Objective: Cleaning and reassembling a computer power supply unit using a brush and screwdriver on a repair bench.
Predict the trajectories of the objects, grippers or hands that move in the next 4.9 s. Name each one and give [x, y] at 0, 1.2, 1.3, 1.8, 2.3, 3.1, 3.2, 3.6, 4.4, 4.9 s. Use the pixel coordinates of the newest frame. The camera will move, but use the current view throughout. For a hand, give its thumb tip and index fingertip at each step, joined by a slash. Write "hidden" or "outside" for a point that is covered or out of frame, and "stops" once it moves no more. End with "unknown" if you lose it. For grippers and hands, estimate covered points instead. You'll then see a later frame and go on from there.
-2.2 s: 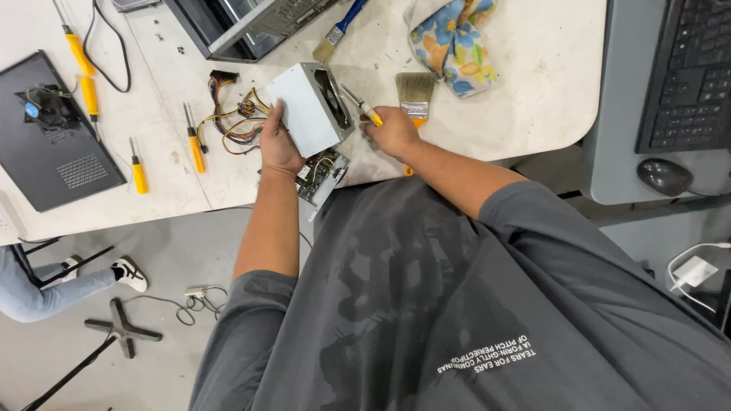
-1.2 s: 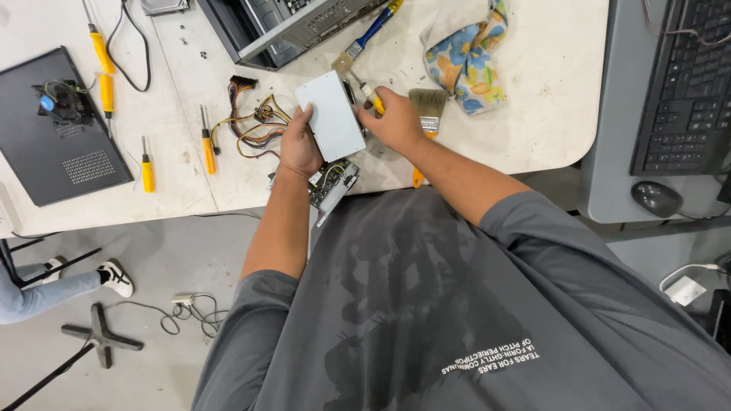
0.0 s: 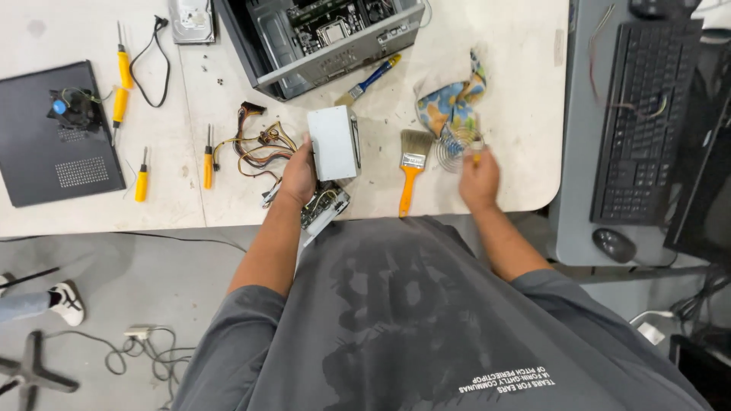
grey metal power supply cover: [333, 143] [347, 144] [353, 144] [403, 150] [442, 173] [406, 208] [412, 202] [469, 169] [471, 160] [469, 162]
black power supply fan: [354, 142] [319, 145] [319, 150] [307, 174] [307, 180] [308, 192] [311, 188] [309, 175] [300, 202] [303, 197]
yellow screwdriver with white collar: [475, 148] [384, 135] [391, 135] [449, 140] [470, 180] [420, 225] [425, 220] [458, 192] [457, 181] [456, 179]
power supply base with circuit board and cables: [323, 209] [323, 209] [323, 209] [323, 209] [323, 209] [323, 209] [323, 209] [323, 209] [309, 201] [310, 198]
left hand: [310, 134]/[323, 128] [315, 159]/[307, 144] [301, 160]/[297, 144] [277, 164]/[284, 149] [282, 153]/[314, 153] [303, 166]/[326, 179] [304, 163]/[329, 174] [295, 148]/[314, 148] [283, 223]/[276, 218] [289, 219]/[281, 216]
right hand: [468, 152]/[474, 160] [367, 147]/[377, 154] [373, 145]/[382, 154] [418, 145]/[434, 154] [452, 184]/[469, 200] [406, 225]/[418, 242] [412, 220]/[423, 235] [454, 199]/[467, 206] [459, 190]/[468, 192] [457, 188]/[466, 190]

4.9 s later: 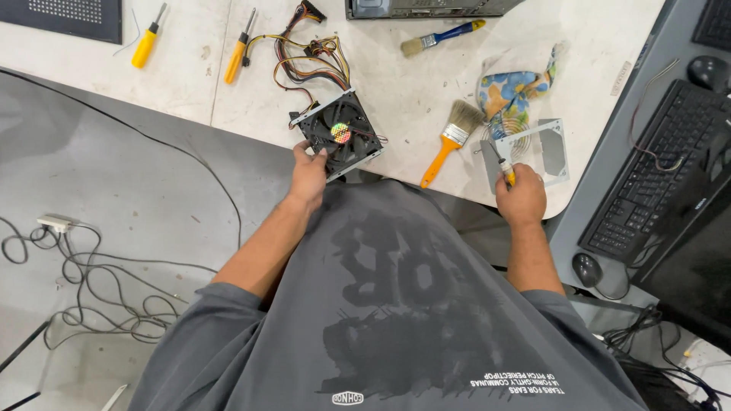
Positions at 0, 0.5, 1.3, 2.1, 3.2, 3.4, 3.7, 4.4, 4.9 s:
grey metal power supply cover: [525, 154] [528, 155] [421, 121] [331, 150] [335, 144] [337, 144] stops
yellow screwdriver with white collar: [505, 167] [509, 168] [442, 180] [383, 124] [386, 111] [383, 110] [382, 111] [400, 157] [372, 159]
left hand: [322, 150]/[309, 144] [316, 144]/[306, 144] [322, 104]/[324, 93] [309, 169]/[296, 156] [298, 155]/[283, 137] [297, 144]/[285, 126] [296, 137]/[293, 123] [315, 123]/[314, 109] [315, 118]/[315, 110]
right hand: [503, 175]/[510, 180] [506, 177]/[514, 180] [460, 171]/[453, 165] [358, 134]/[365, 134] [368, 119]/[377, 120] [366, 117]/[375, 119] [365, 116]/[374, 123] [386, 154]/[387, 170] [362, 159]/[369, 169]

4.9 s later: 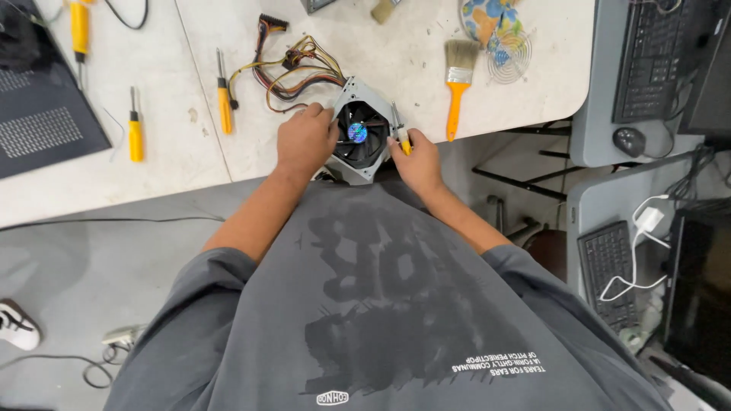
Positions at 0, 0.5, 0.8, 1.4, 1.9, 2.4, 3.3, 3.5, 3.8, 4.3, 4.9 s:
grey metal power supply cover: [361, 130] [362, 125] [364, 129] [391, 137] [458, 103] [506, 69] [463, 73] [448, 74] [438, 80] [421, 100] [408, 99]
black power supply fan: [358, 132] [357, 127] [366, 128] [366, 128] [366, 128] [373, 119] [375, 102] [391, 85] [420, 85] [419, 101] [414, 94]
yellow screwdriver with white collar: [401, 134] [405, 117] [411, 119] [442, 114] [504, 95] [543, 67] [500, 74] [485, 74] [482, 82] [455, 81] [443, 92]
power supply base with circuit board and cables: [353, 146] [353, 146] [353, 146] [353, 146] [353, 146] [370, 122] [354, 111] stops
left hand: [333, 122]/[329, 114] [329, 123]/[323, 118] [326, 119]/[328, 120] [347, 100]/[368, 132] [414, 74]/[439, 75] [361, 138]/[347, 152] [366, 129]/[349, 129] [388, 117]/[371, 111] [415, 120]/[397, 104] [414, 129]/[394, 115] [397, 123]/[386, 100]
right hand: [392, 139]/[400, 145] [397, 121]/[398, 118] [403, 124]/[401, 122] [431, 122]/[428, 116] [497, 76]/[491, 76] [545, 40]/[540, 53] [501, 51]/[490, 53] [484, 55]/[474, 56] [475, 58]/[463, 61] [448, 75]/[440, 78] [435, 80]/[426, 83]

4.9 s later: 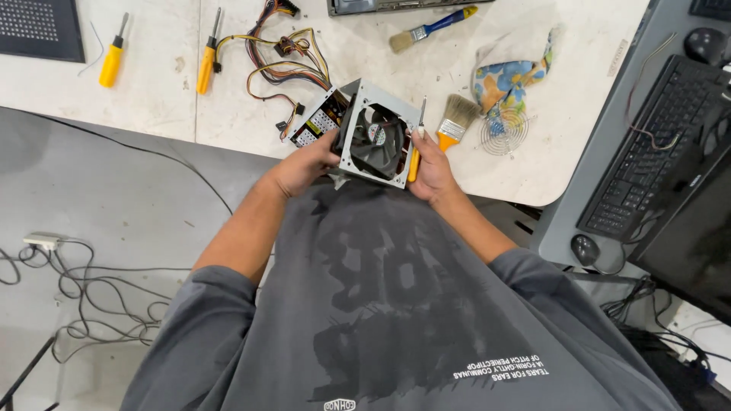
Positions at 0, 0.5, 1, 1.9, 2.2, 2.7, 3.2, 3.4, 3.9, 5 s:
grey metal power supply cover: [379, 137] [357, 141] [350, 133] [340, 123] [351, 109] [361, 121] stops
black power supply fan: [376, 138] [350, 141] [345, 136] [336, 130] [347, 115] [361, 127] stops
yellow screwdriver with white collar: [417, 143] [404, 139] [402, 145] [397, 125] [400, 115] [415, 112] [406, 111] stops
left hand: [353, 157]/[359, 130] [337, 114]/[339, 115] [354, 99]/[339, 88] [317, 105]/[321, 84] [323, 92]/[332, 77] [339, 106]/[336, 90] [343, 105]/[337, 87] [341, 107]/[337, 86] [341, 105]/[335, 86] [336, 106]/[331, 90]
right hand: [413, 129]/[405, 128] [396, 134]/[391, 128] [393, 136]/[393, 138] [385, 128]/[392, 126] [390, 119]/[396, 113] [401, 111]/[404, 109] [398, 116]/[405, 105] stops

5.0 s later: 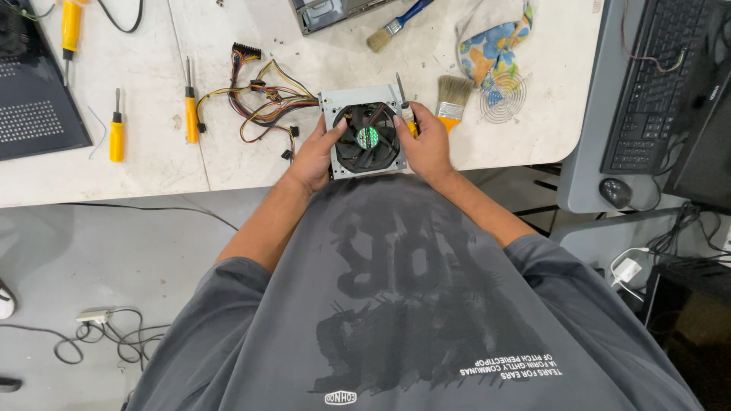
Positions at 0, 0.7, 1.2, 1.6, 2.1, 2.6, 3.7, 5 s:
yellow screwdriver with white collar: [407, 113] [408, 115] [409, 115] [406, 117] [408, 117] [408, 116] [527, 133] [524, 132]
left hand: [338, 123]/[328, 109] [340, 120]/[332, 103] [333, 122]/[326, 109] [336, 123]/[327, 109] [346, 121]/[338, 103] [345, 125]/[338, 103] [341, 123]/[342, 100] [340, 126]/[340, 106]
right hand: [400, 118]/[403, 104] [398, 115]/[397, 108] [398, 117]/[397, 111] [395, 115]/[399, 111] [398, 117]/[399, 109] [398, 116]/[399, 109] [526, 130]/[540, 131] [565, 86]/[499, 59]

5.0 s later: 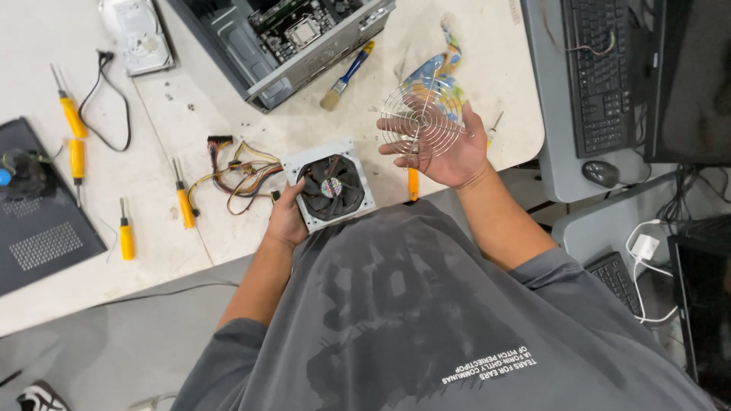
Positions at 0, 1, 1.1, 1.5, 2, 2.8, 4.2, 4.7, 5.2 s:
round wire fan grille: [423, 118] [320, 186] [320, 187] [317, 186] [319, 187] [320, 188] [329, 186] stops
left hand: [304, 182]/[301, 165] [301, 195]/[300, 167] [300, 196]/[300, 167] [295, 195]/[298, 165] [296, 193]/[299, 163] [294, 193]/[298, 166] [307, 173]/[293, 155] stops
right hand: [467, 104]/[406, 97] [310, 222]/[321, 163] [306, 220]/[323, 165] [303, 220]/[313, 164] [311, 220]/[321, 173] [327, 190]/[338, 159] [330, 177]/[336, 171] [334, 177]/[340, 170] [323, 189]/[338, 174]

